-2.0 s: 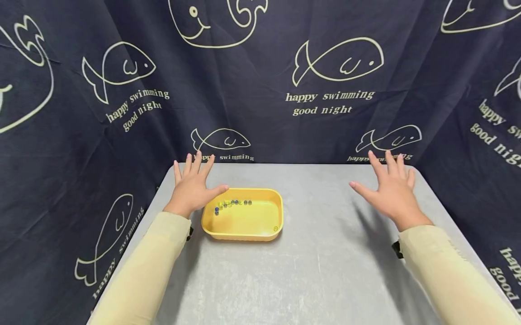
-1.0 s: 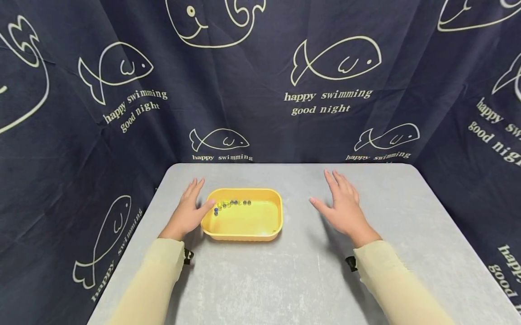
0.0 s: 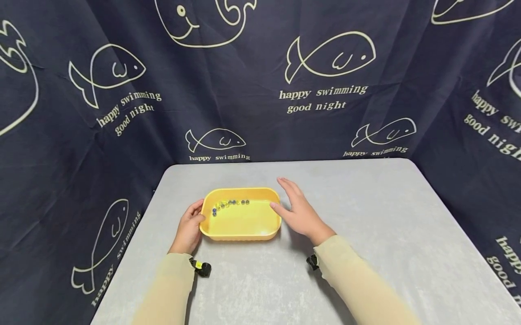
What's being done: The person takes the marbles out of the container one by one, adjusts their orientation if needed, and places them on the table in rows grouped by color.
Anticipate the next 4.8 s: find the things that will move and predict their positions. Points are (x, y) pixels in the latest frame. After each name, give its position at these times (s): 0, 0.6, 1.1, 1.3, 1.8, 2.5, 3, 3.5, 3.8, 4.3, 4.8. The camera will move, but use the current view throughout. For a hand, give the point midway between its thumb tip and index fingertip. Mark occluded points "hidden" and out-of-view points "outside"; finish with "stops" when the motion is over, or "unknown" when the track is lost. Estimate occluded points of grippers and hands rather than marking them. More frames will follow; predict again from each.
blue glass marble: (247, 202) (247, 202) hidden hidden hidden (248, 205) (247, 206) (245, 202) (247, 202) (263, 201) (280, 200)
right hand: (279, 191) (260, 192) (252, 194) (249, 195) (249, 201) (253, 208) (252, 211) (249, 202) (252, 204) (267, 202) (284, 201)

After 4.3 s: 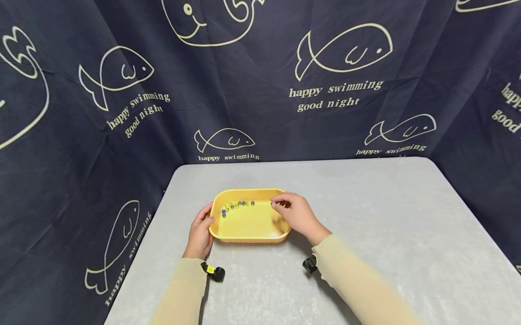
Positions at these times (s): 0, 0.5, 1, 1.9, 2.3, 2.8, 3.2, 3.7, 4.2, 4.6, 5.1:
blue glass marble: (273, 203) (290, 202) (297, 204) (297, 208) stops
right hand: (276, 204) (294, 203) (301, 205) (303, 209) (303, 210) (303, 210) (301, 205) (283, 191) (264, 192) (255, 198) (252, 201)

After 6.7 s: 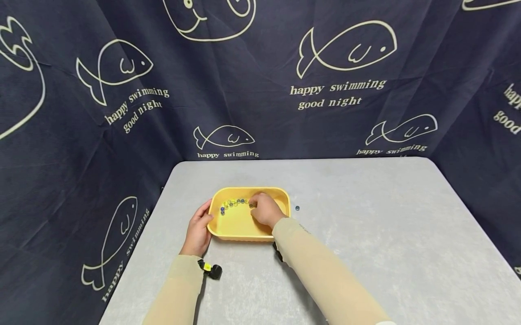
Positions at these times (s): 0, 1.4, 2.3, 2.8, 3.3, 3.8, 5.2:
blue glass marble: (252, 205) (265, 204) (304, 197) (310, 198) (310, 204) stops
right hand: (255, 209) (269, 205) (308, 197) (316, 198) (315, 203) (316, 204) (315, 207)

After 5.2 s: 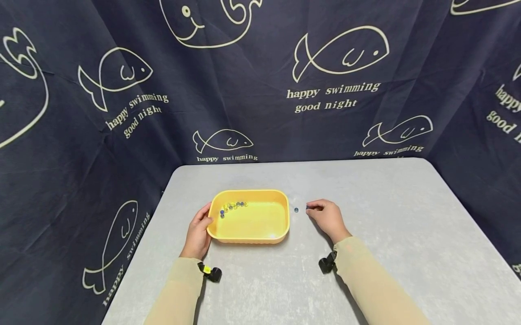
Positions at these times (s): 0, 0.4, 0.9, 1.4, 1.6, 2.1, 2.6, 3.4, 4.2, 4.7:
right hand: (313, 208) (316, 205) (303, 195) (269, 193) (257, 193) (244, 199) (244, 200) (245, 204) (250, 207) (249, 208)

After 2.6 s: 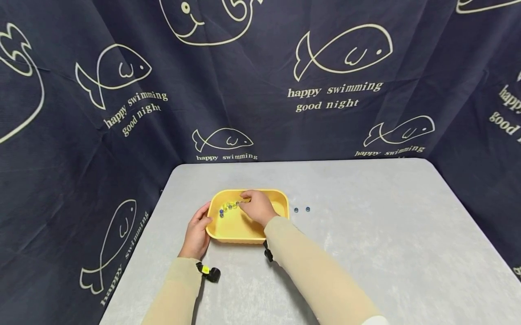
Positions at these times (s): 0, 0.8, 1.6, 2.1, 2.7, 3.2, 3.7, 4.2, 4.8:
blue glass marble: (241, 204) (241, 204) (241, 204) (241, 204) (239, 208) (236, 211) (237, 211) (238, 214) (256, 214)
right hand: (244, 200) (245, 204) (249, 207) (249, 207) (245, 210) (241, 216) (242, 216) (243, 216) (259, 217)

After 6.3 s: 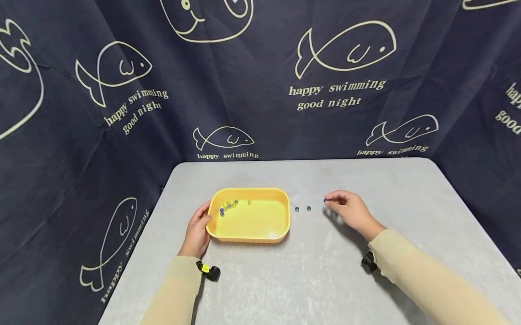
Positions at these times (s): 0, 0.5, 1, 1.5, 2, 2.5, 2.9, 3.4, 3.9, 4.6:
right hand: (331, 202) (329, 205) (329, 207) (328, 208) (328, 208) (328, 206) (311, 197) (267, 197) (239, 198) (238, 201)

